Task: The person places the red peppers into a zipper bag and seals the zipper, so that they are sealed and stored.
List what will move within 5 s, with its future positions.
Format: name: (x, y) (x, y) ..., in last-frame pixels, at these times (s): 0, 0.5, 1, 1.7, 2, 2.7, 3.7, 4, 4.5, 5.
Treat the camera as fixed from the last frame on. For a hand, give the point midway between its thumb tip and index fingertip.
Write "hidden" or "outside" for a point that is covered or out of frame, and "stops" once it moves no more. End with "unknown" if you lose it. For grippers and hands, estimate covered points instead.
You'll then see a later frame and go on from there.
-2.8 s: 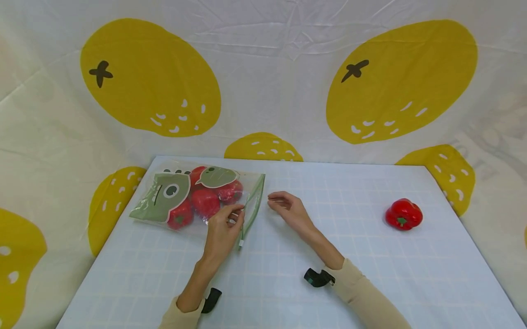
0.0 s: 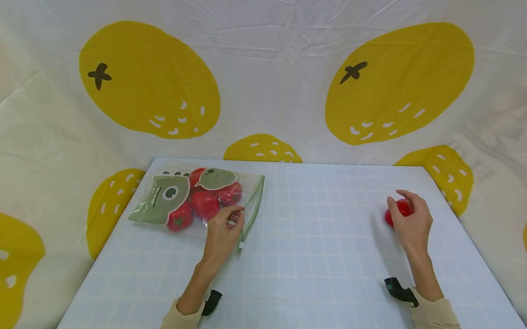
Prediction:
red bell pepper: (401, 213) (401, 213) (402, 214) (396, 212) (388, 208) (362, 202) (329, 203) (318, 201) (298, 201) (282, 202)
right hand: (398, 195) (412, 205) (407, 211) (406, 205) (401, 200) (378, 194) (344, 196) (332, 195) (310, 193) (290, 194)

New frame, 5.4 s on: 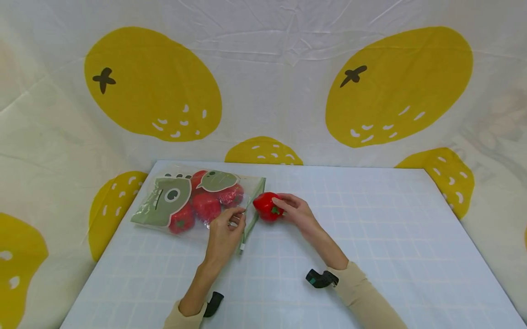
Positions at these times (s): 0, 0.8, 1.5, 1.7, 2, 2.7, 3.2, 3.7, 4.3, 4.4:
red bell pepper: (268, 207) (256, 209) (251, 210) (247, 209) (242, 208) (232, 205) (228, 207) stops
left hand: (244, 216) (245, 217) (245, 216) (245, 216) (245, 216) (246, 215) (246, 217) (247, 218) (242, 230) (241, 233)
right hand: (275, 198) (259, 203) (257, 209) (254, 209) (250, 208) (244, 213) (244, 216) (256, 212) (261, 218) (261, 221)

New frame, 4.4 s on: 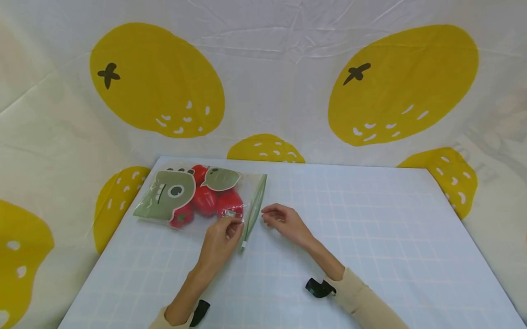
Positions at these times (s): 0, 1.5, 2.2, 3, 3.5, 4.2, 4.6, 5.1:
left hand: (242, 228) (243, 250) (243, 250) (241, 251) (240, 251) stops
right hand: (262, 217) (241, 247) (245, 240) (247, 226) (248, 219) (253, 207) (255, 200) (258, 191)

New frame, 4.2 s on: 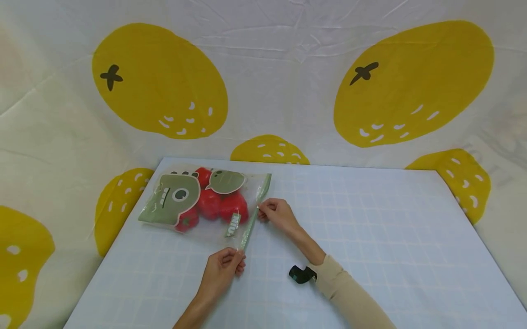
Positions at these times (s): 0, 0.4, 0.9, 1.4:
right hand: (256, 210) (258, 203) (262, 193) (264, 185)

